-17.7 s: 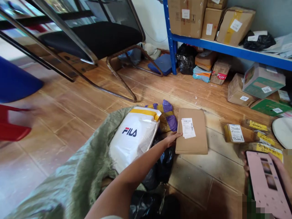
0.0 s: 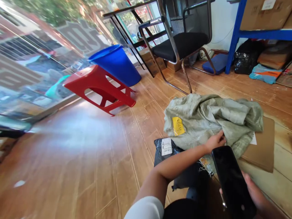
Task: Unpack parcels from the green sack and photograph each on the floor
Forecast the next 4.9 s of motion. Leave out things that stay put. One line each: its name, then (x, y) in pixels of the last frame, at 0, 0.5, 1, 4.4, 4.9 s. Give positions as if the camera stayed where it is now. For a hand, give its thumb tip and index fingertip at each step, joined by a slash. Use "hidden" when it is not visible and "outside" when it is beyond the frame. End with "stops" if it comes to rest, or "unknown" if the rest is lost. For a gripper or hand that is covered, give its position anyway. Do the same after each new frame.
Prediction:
black smartphone: (233, 181) (225, 166) (225, 167) (178, 167) (181, 166)
left hand: (226, 143)/(229, 140) (170, 128)/(167, 126) (174, 140)/(171, 136) unknown
right hand: (239, 173)/(225, 173) (229, 177)/(223, 157) (226, 181)/(221, 157) (175, 189)/(182, 155) (181, 191)/(181, 156)

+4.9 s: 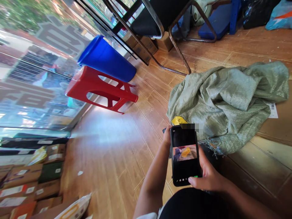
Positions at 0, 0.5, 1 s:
black smartphone: (185, 155) (199, 153) (239, 138)
right hand: (188, 181)/(185, 144) (209, 179)/(197, 142) (252, 149)/(235, 132)

